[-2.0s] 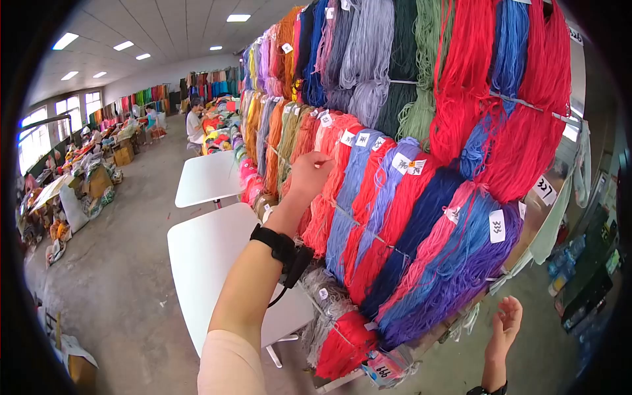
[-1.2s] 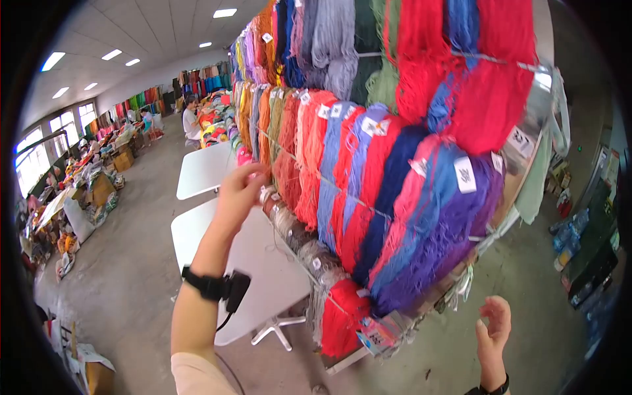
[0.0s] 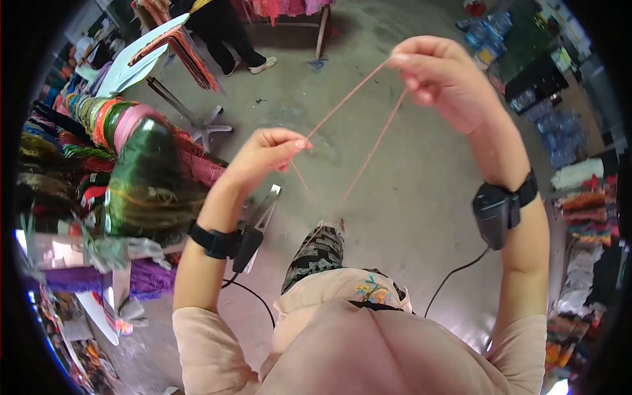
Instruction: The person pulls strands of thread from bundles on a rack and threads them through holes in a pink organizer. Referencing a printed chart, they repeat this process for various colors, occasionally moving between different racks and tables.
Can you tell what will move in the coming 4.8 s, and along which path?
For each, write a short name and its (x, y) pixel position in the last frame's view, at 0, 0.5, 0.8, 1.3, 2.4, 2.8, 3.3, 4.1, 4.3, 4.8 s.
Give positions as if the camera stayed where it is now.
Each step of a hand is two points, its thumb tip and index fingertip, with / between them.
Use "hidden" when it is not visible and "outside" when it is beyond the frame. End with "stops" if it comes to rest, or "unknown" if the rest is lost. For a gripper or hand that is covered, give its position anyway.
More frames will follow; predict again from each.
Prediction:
salmon thread strand: (360, 87) outside outside (257, 11) (167, 28) (167, 27) (167, 29) (164, 26) (165, 28) (201, 75)
left hand: (304, 143)/(307, 148) (261, 66)/(264, 69) (253, 42)/(256, 45) (206, 32)/(210, 33) (158, 35)/(156, 39) (159, 36)/(159, 38) (152, 39)/(153, 41) (148, 32)/(149, 32) (154, 35)/(157, 36) (208, 76)/(211, 77)
right hand: (397, 55)/(392, 63) outside outside outside (152, 36)/(152, 36) (152, 35)/(152, 34) (151, 35)/(150, 35) (155, 35)/(153, 37) (156, 37)/(153, 38) (161, 37)/(153, 39)

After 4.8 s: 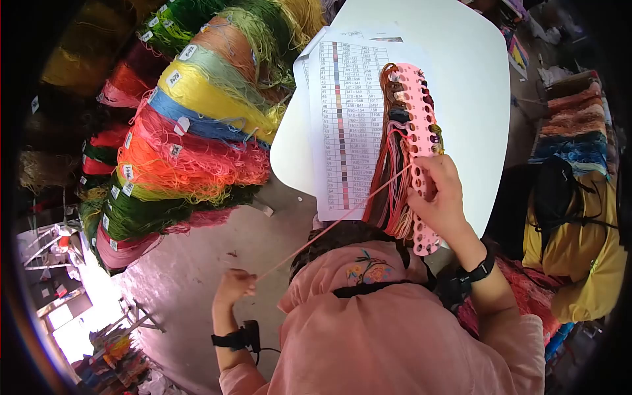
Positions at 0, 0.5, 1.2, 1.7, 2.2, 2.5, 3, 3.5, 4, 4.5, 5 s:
pink thread organizer: (422, 156) (453, 183) (453, 143) (451, 142) (457, 139) stops
salmon thread strand: (336, 222) (387, 215) (372, 194) (367, 196) stops
left hand: (251, 276)/(252, 275) (331, 209)/(353, 191) (321, 200)/(323, 186) (295, 221)/(296, 207) (369, 251)/(381, 242) (442, 323)/(446, 320) (511, 345)/(512, 342) (553, 293)/(551, 294) (570, 277)/(569, 276) (577, 274)/(578, 272) (570, 291)/(570, 291)
right hand: (416, 191)/(421, 165) (452, 205)/(458, 198) (448, 147)/(457, 134) (446, 151)/(456, 133) (463, 288)/(477, 277) (466, 321)/(477, 314) (544, 328)/(542, 324) (588, 294)/(589, 282) (598, 291)/(596, 281) (600, 292)/(598, 282) (594, 302)/(588, 293)

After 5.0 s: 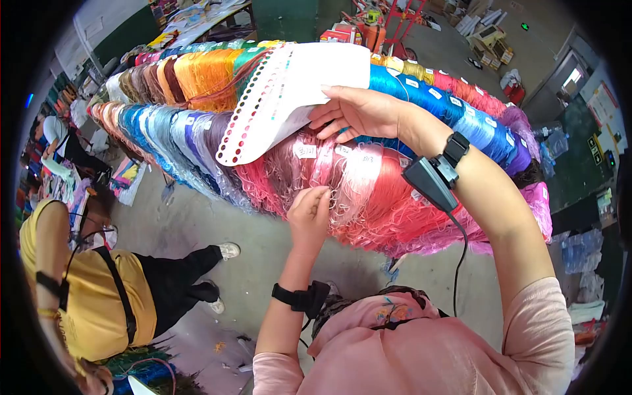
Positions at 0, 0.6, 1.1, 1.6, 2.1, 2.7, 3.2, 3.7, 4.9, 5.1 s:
dusty pink thread strand: hidden hidden hidden (336, 190) (324, 243) (381, 358) hidden outside outside outside
white sheet with punched card: (294, 94) (198, 107) stops
left hand: (326, 193)/(325, 189) (325, 173)/(327, 173) (325, 190)/(322, 185) (328, 183)/(329, 183) (318, 253)/(317, 249) outside outside outside outside outside
right hand: (324, 89)/(312, 118) (373, 162)/(356, 163) (364, 198)/(353, 183) (365, 201)/(353, 181) (343, 237)/(329, 224) outside unknown

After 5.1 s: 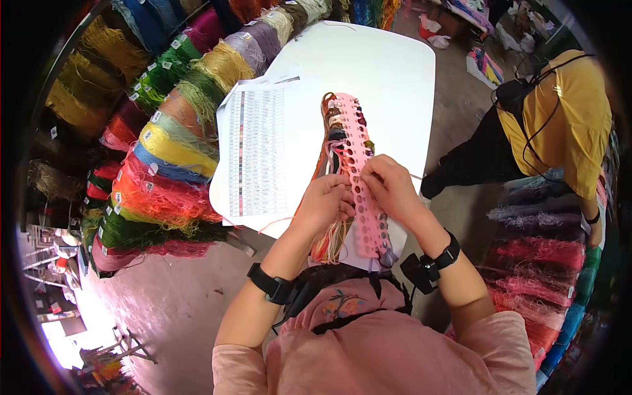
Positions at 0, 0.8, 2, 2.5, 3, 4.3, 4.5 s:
pink thread organizer: (360, 176) (353, 175) (356, 170) (341, 172) (214, 303) hidden hidden
dusty pink thread strand: (415, 177) (404, 182) (401, 179) (244, 224) hidden hidden hidden
left hand: (342, 185)/(352, 183) (345, 182)/(350, 185) (291, 198)/(305, 193) (169, 242)/(174, 252) (207, 368)/(207, 365) (88, 220)/(90, 218) (86, 178)/(87, 180)
right hand: (369, 175)/(371, 174) (361, 185)/(361, 184) (369, 189)/(366, 182) (349, 209)/(345, 189) (202, 289)/(186, 271) (71, 213)/(68, 207) (71, 203)/(68, 196)

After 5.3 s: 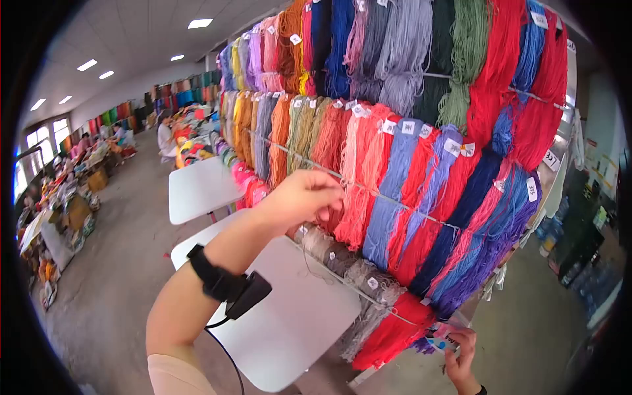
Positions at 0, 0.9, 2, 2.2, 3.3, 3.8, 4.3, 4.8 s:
brown thread strand: (306, 259) hidden (312, 261) (341, 327) (566, 296) (555, 224) (523, 202) (468, 182)
left hand: (340, 195)/(343, 198) (315, 42)/(318, 43) (355, 359)/(354, 354) outside (532, 320)/(530, 322) (514, 274)/(514, 275) (495, 246)/(492, 247) (455, 183)/(453, 182)
right hand: (447, 351)/(452, 339) (475, 314)/(486, 274) (423, 380)/(428, 352) outside/(410, 391) (584, 281)/(582, 286) (559, 213)/(559, 216) (520, 194)/(520, 196) (482, 138)/(481, 137)

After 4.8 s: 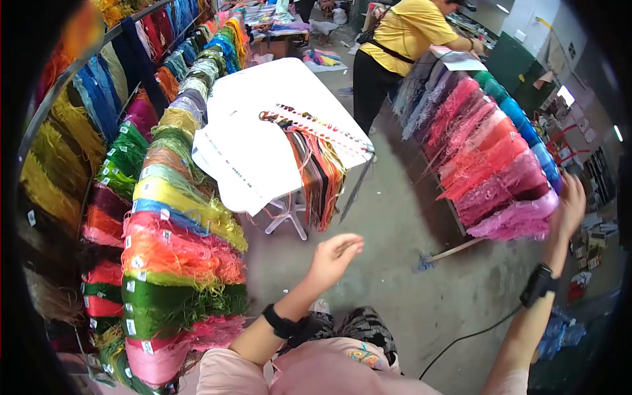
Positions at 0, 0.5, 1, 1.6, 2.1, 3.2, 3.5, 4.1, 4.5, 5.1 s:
pink thread organizer: (321, 128) (314, 132) (315, 132) (312, 132) (314, 130) (310, 120) stops
brown thread strand: (386, 280) (319, 125) (318, 122) (316, 123) (319, 123) hidden hidden hidden hidden hidden
left hand: (356, 246)/(360, 238) (334, 140)/(328, 139) (317, 125)/(318, 127) (315, 126)/(317, 129) (309, 128)/(311, 128) (248, 211)/(237, 204) (255, 205)/(248, 193) (249, 195)/(246, 188) (249, 211)/(237, 202) (254, 240)/(253, 238)
right hand: (569, 181)/(569, 173) (321, 121)/(324, 123) (320, 117)/(320, 118) (320, 116)/(320, 118) (325, 116)/(321, 114) (297, 146)/(283, 135) (285, 184)/(264, 171) (279, 181)/(271, 173) (277, 180)/(267, 173) (275, 182)/(265, 175)

